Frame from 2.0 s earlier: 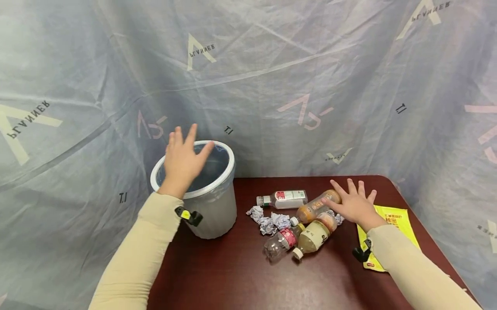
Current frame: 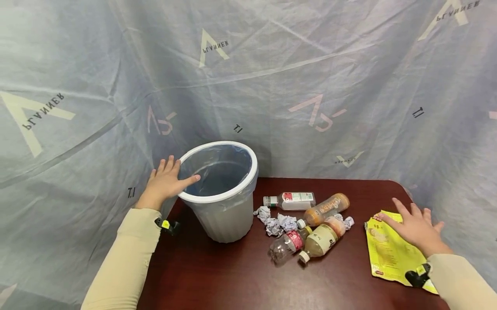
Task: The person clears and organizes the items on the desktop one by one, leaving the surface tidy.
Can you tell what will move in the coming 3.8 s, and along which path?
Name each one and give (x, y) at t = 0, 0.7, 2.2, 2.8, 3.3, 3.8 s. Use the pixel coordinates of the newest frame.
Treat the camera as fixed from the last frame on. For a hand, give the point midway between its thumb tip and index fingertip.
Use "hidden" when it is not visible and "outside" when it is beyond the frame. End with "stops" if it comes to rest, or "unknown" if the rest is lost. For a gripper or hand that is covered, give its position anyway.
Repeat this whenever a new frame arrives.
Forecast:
yellow chip bag: (398, 250) (399, 247) (395, 227) (390, 188) (378, 159) (352, 134)
right hand: (392, 207) (420, 229) (420, 214) (413, 173) (401, 143) (374, 118)

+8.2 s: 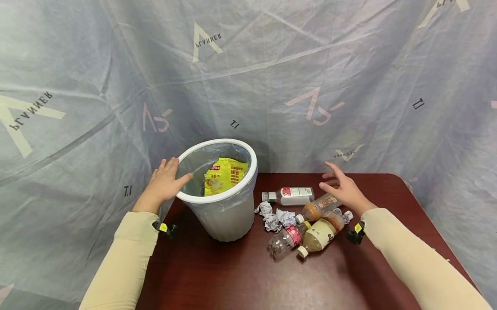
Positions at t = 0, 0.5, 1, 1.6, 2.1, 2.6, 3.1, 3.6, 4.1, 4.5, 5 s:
tea bottle with cream label: (322, 233) (322, 233) (320, 237) (321, 240) (321, 232) (319, 210) (312, 184) (306, 156) (291, 144) (271, 138) (239, 135)
right hand: (324, 173) (321, 204) (320, 225) (321, 240) (321, 233) (319, 210) (313, 184) (308, 155) (298, 143) (278, 136) (247, 134)

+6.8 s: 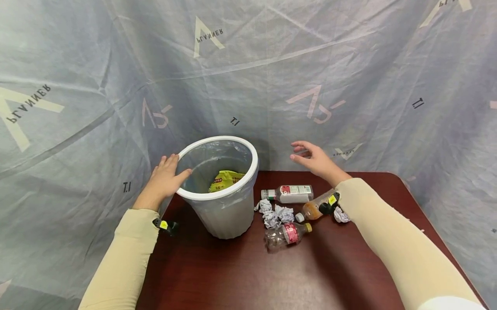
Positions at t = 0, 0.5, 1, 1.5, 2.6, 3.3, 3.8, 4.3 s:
clear cola bottle with red label: (286, 235) (286, 235) (285, 234) (286, 234) (291, 207) (288, 154) (260, 135) (236, 138)
right hand: (292, 151) (294, 189) (293, 216) (290, 231) (294, 206) (292, 154) (266, 136) (241, 136)

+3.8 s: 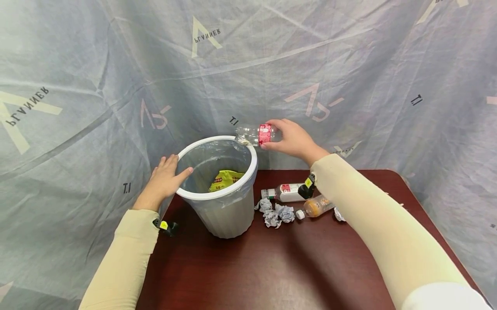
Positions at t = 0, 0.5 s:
clear cola bottle with red label: (259, 134) (234, 137)
right hand: (265, 135) (240, 135)

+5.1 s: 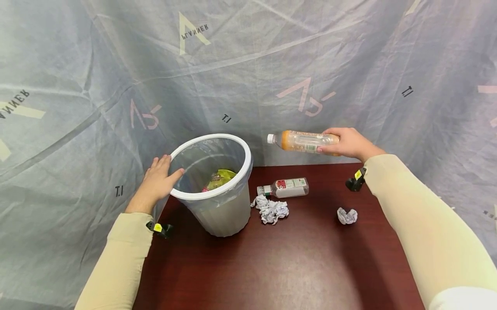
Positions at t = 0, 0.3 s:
orange drink bottle: (305, 142) (293, 133)
right hand: (321, 142) (311, 133)

